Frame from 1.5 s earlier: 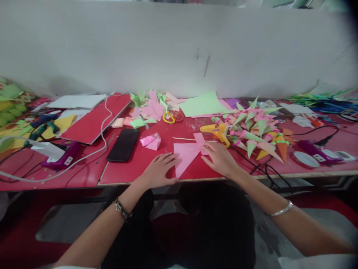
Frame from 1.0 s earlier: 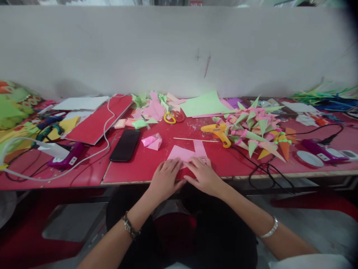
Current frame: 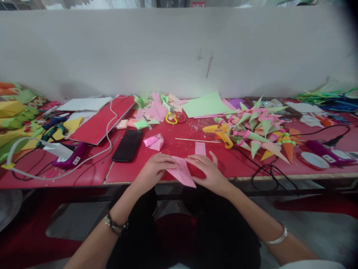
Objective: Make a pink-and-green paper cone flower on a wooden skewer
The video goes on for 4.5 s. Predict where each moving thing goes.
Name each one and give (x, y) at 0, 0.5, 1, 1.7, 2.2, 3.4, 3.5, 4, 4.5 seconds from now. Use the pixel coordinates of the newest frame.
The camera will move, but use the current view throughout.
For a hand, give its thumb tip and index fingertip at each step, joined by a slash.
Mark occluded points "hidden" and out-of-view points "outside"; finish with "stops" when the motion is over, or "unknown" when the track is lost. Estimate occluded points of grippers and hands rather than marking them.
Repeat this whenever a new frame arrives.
folded pink paper sheet: (181, 171) (186, 166) (183, 162) (181, 161) (182, 160) (181, 162) (181, 163) (177, 166) (184, 162)
left hand: (168, 166)/(179, 168) (176, 175)/(183, 169) (175, 175)/(178, 172) (171, 170)/(164, 173) (172, 176)/(180, 171) (152, 184)/(167, 173) (153, 185)/(167, 173) (165, 174)/(169, 167) (179, 163)/(176, 163)
right hand: (192, 175)/(185, 161) (194, 169)/(190, 170) (189, 172)/(182, 171) (185, 165)/(192, 170) (186, 164)/(191, 167) (205, 170)/(197, 169) (201, 167)/(193, 165) (184, 165)/(176, 164) (190, 152)/(186, 160)

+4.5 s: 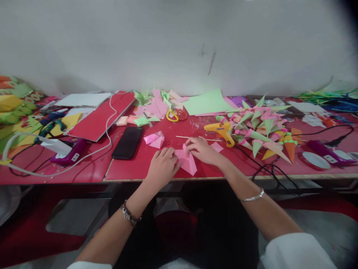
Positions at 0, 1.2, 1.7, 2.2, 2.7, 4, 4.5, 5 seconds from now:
folded pink paper sheet: (185, 161) (187, 161) (187, 162) (190, 164) (178, 159) (175, 164) (180, 159) (177, 159)
small rectangular pink paper strip: (216, 148) (216, 148) (216, 148) (216, 148) (216, 148) (214, 152) (179, 134) (172, 117)
irregular pink paper offcut: hidden (195, 160) (195, 160) (207, 162) (199, 156) (182, 156) (173, 123) (158, 103)
left hand: (180, 161)/(177, 161) (185, 160)/(184, 155) (186, 161)/(183, 155) (185, 161)/(184, 153) (194, 156)/(195, 155) (181, 152)/(177, 163) (175, 126)/(173, 134) unknown
right hand: (191, 150)/(187, 158) (199, 156)/(194, 156) (201, 162)/(196, 161) (212, 165)/(207, 167) (206, 158)/(202, 157) (222, 161)/(209, 152) (194, 161)/(184, 154) (191, 164)/(186, 155)

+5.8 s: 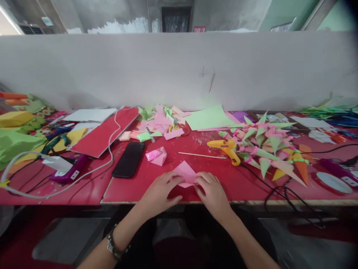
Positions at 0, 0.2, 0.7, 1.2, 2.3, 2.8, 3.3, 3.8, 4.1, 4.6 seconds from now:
folded pink paper sheet: (185, 174) (185, 180) (189, 188) (190, 187) (187, 182) stops
left hand: (178, 195)/(185, 180) (176, 190)/(183, 184) (182, 213)/(190, 188) (180, 197)/(183, 193) (175, 184)/(170, 192) (176, 183)/(169, 190) (171, 188)/(181, 184) stops
right hand: (199, 185)/(193, 185) (199, 191)/(188, 185) (208, 191)/(200, 193) (206, 193)/(202, 193) (201, 178)/(205, 185) (201, 177)/(204, 184) (203, 178)/(201, 178) (185, 199)/(175, 192) (191, 196)/(182, 192) (222, 193)/(210, 188)

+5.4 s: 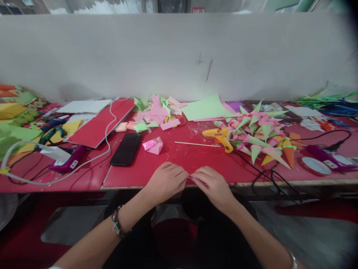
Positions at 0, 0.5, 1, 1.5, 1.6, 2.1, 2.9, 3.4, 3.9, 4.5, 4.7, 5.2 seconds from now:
folded pink paper sheet: (189, 177) (189, 173) (185, 173) (185, 179) (183, 176) (182, 150) (184, 151) (181, 148) (178, 148) (180, 145) (184, 149) (189, 153)
left hand: (185, 180)/(185, 180) (155, 160)/(154, 166) (180, 169)/(172, 173) (183, 169)/(175, 175) (178, 168)/(172, 174) (172, 151)/(173, 158) (188, 165)/(177, 138) (173, 149)/(178, 158) (165, 146)/(174, 152) (179, 151)/(180, 156) (181, 154)/(182, 159) (183, 160)/(181, 164)
right hand: (194, 178)/(190, 180) (203, 163)/(202, 170) (193, 162)/(190, 165) (190, 166)/(189, 172) (197, 164)/(196, 170) (189, 154)/(185, 150) (187, 152)/(186, 148) (192, 150)/(194, 139) (192, 153)/(187, 154) (187, 153)/(185, 153) (187, 155)/(185, 158) (186, 161)/(184, 164)

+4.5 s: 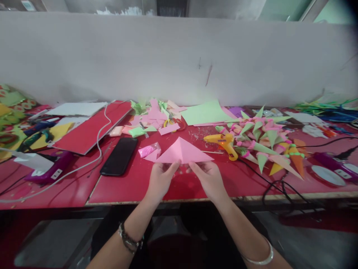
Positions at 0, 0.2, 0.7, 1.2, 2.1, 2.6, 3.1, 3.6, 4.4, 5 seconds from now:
folded pink paper sheet: (182, 153) (185, 157) (192, 163) (190, 161) (179, 168) (185, 173) (187, 166) (191, 172) (185, 173) (185, 170)
left hand: (180, 159)/(181, 166) (183, 163)/(184, 169) (186, 170)/(183, 176) (185, 170)/(183, 176) (185, 168)/(186, 173) (187, 169)/(188, 184) (193, 174)/(190, 181) (190, 180)/(178, 189) (179, 168)/(169, 184) (180, 165)/(172, 184)
right hand: (189, 162)/(187, 162) (190, 164)/(187, 168) (189, 172)/(186, 175) (188, 172)/(186, 170) (187, 177)/(186, 174) (194, 169)/(189, 172) (199, 164)/(194, 174) (191, 176)/(190, 179) (185, 196)/(180, 167) (191, 178)/(184, 173)

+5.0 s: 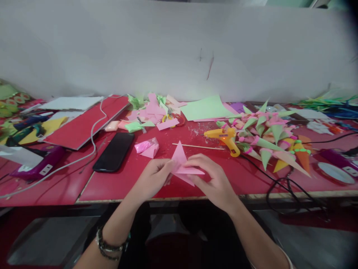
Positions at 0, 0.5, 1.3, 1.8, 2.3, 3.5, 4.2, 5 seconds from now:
folded pink paper sheet: (182, 166) (192, 170) (189, 169) (190, 164) (191, 171) (200, 198) (192, 177) (191, 171)
left hand: (177, 161)/(168, 181) (190, 173)/(180, 188) (180, 160)/(176, 180) (179, 159)/(176, 183) (187, 168)/(178, 177) (197, 180)/(192, 197) (191, 170)/(191, 179) (184, 164)/(184, 179)
right hand: (189, 175)/(182, 168) (190, 167)/(192, 160) (198, 172)/(187, 165) (193, 169)/(198, 144) (191, 168)/(194, 181) (205, 168)/(197, 178) (191, 168)/(188, 177) (195, 174)/(183, 169)

